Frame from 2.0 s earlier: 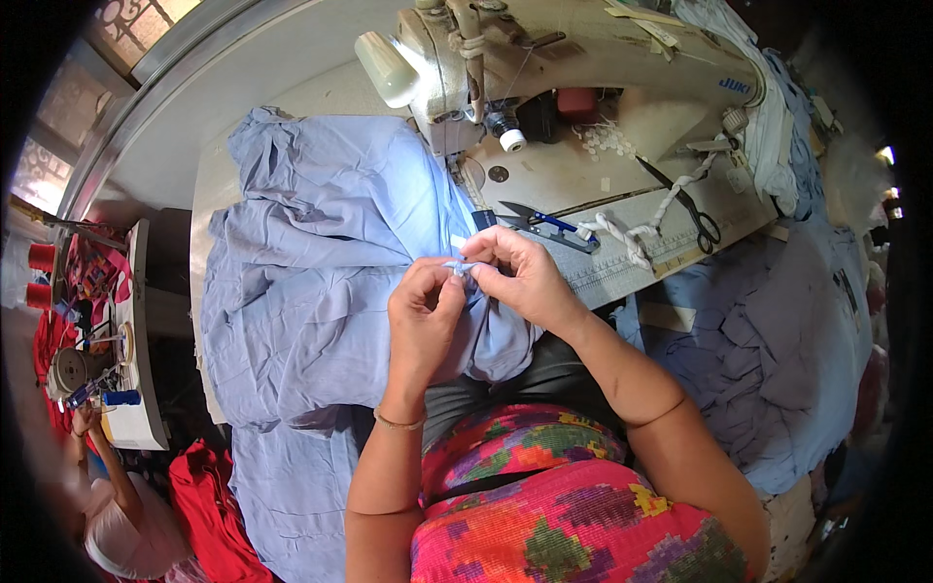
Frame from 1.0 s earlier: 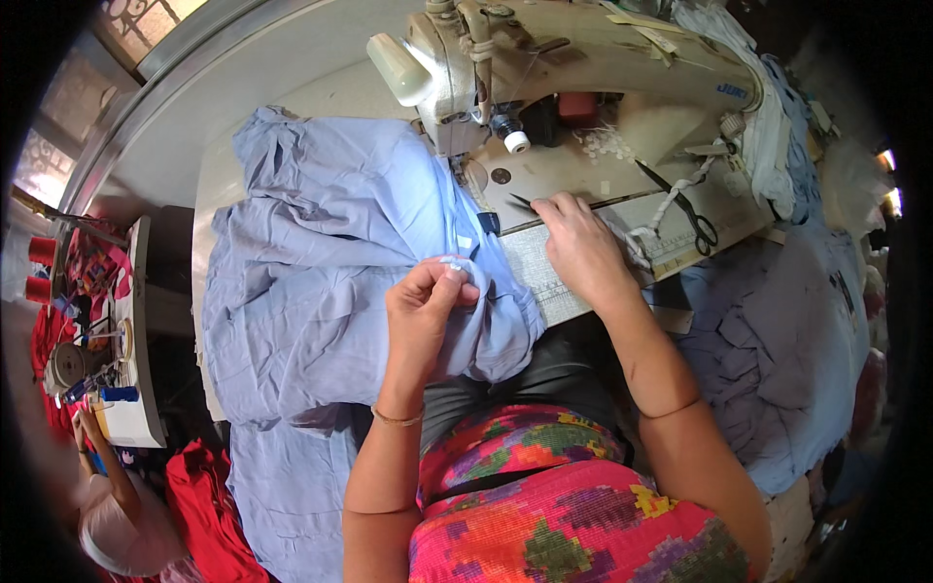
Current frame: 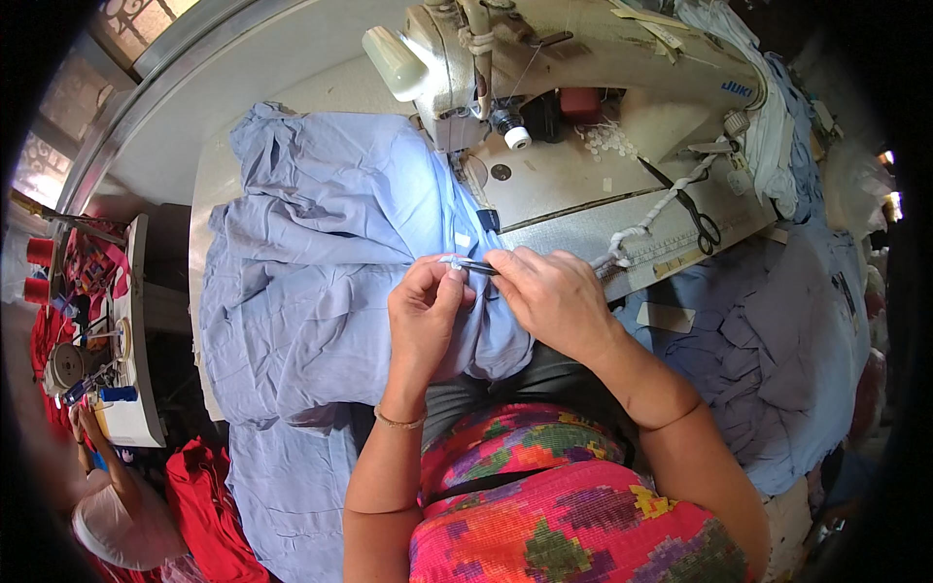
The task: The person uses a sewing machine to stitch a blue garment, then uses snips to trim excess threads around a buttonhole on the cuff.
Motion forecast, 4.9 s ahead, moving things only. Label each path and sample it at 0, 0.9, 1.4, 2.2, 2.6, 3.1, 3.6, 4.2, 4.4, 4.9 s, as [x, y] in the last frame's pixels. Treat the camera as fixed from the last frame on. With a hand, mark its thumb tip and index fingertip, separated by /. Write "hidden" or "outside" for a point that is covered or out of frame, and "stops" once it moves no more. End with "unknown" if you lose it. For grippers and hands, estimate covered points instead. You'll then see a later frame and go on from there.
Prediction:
blue-handled thread snips: [488, 268] [484, 271] [480, 269] [528, 229] [553, 209] stops
left hand: [456, 270]/[465, 274] [461, 273]/[461, 290] [461, 272]/[462, 290] [455, 264]/[468, 265] [460, 273]/[466, 269] [444, 267]/[450, 256] [445, 284]/[441, 282] [459, 288]/[452, 284] [455, 289]/[452, 286] [454, 291]/[454, 295]
right hand: [502, 282]/[496, 260] [491, 283]/[492, 265] [491, 281]/[491, 267] [510, 233]/[500, 210] [491, 230]/[493, 225] [537, 209]/[533, 170] [468, 261]/[456, 234] [468, 275]/[470, 250] [470, 272]/[470, 250] [468, 258]/[469, 242]

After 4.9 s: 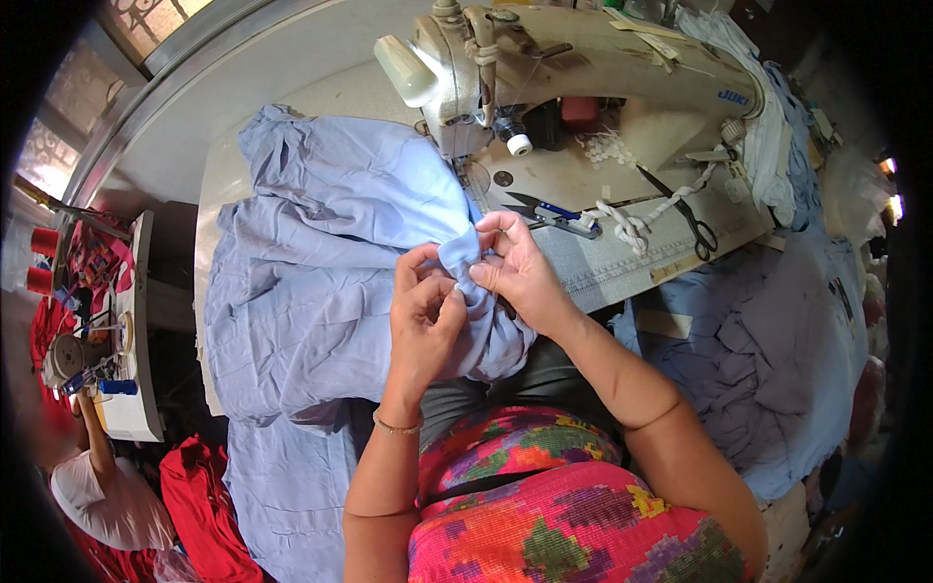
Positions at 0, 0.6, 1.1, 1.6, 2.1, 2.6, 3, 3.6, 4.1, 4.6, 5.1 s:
blue-handled thread snips: [555, 214] [555, 214] [555, 214] [555, 214] [543, 205] [480, 279] [477, 280] [476, 282] [468, 281] stops
right hand: [471, 261]/[472, 245] [475, 292]/[467, 274] [465, 280]/[451, 280] [462, 272]/[470, 262] [556, 219]/[540, 195] [493, 296]/[486, 269] [488, 294]/[486, 270] [483, 296]/[480, 274] stops

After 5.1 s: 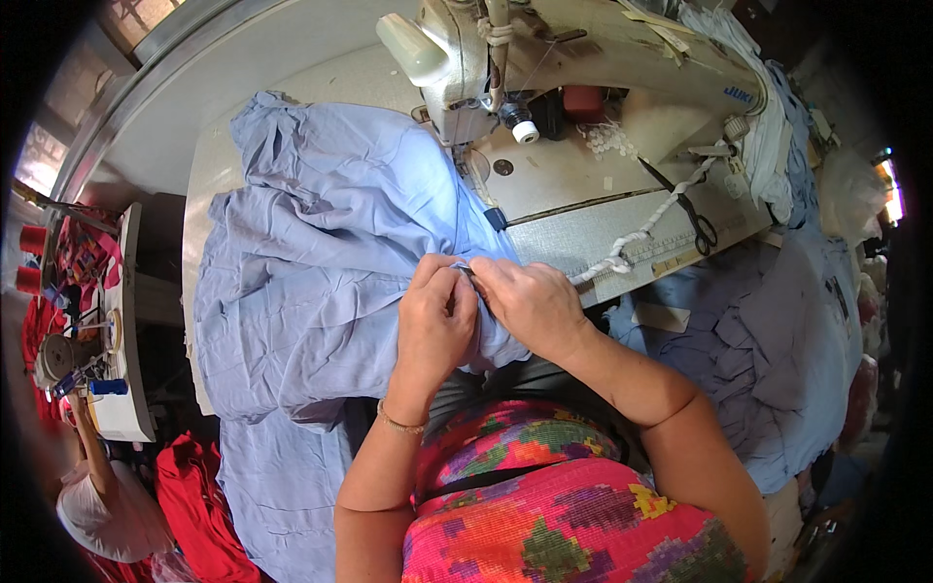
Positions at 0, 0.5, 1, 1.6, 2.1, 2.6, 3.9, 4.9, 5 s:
blue-handled thread snips: [472, 273] [484, 258] [491, 251] [479, 271] [477, 271] [472, 272] [559, 222] stops
left hand: [462, 279]/[459, 284] [457, 277]/[458, 278] [452, 278]/[463, 280] [456, 278]/[462, 276] [459, 278]/[461, 278] [459, 276]/[462, 276] [454, 265]/[458, 259] [480, 361]/[404, 301] [484, 355]/[395, 291]
right hand: [484, 286]/[481, 268] [471, 273]/[468, 235] [474, 264]/[470, 234] [491, 285]/[489, 266] [491, 284]/[487, 265] [479, 283]/[477, 264] [595, 139]/[595, 139] [457, 244]/[447, 219] [440, 239]/[431, 213]

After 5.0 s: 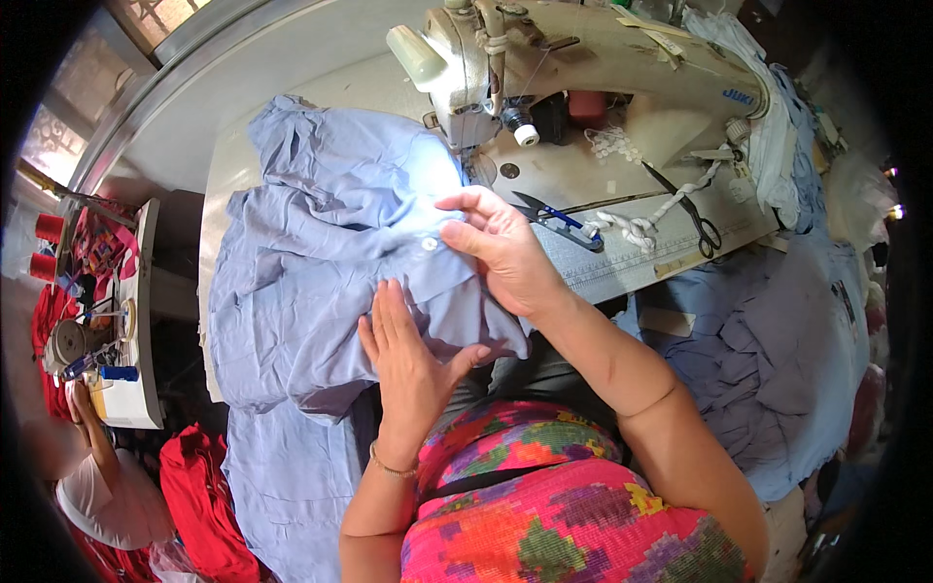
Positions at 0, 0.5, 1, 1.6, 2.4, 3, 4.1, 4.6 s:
light blue shirt: [350, 251] [331, 232] [342, 220] [332, 242] stops
blue-handled thread snips: [560, 220] [560, 220] [560, 220] [560, 220] [560, 220] [519, 199] [474, 276] [467, 274]
left hand: [484, 349]/[399, 283] [244, 243]/[211, 190] [359, 296]/[356, 251] [440, 286]/[440, 283] [445, 287]/[446, 293] [449, 277]/[455, 282] stops
right hand: [440, 233]/[433, 209] [439, 213]/[439, 196] [465, 261]/[462, 229] [462, 276]/[455, 246] [458, 270]/[448, 266] [525, 235]/[510, 213] [484, 293]/[483, 268] [486, 295]/[478, 271]

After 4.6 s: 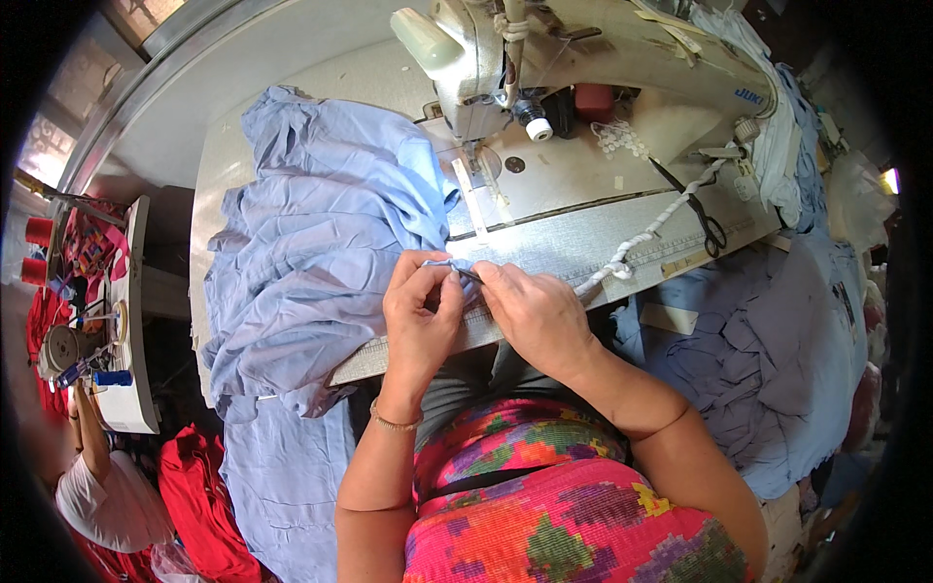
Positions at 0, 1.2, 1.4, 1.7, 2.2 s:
right hand: [491, 293]/[483, 269] [490, 292]/[483, 273] [487, 290]/[482, 274] [484, 288]/[486, 277] [467, 272]/[467, 236]

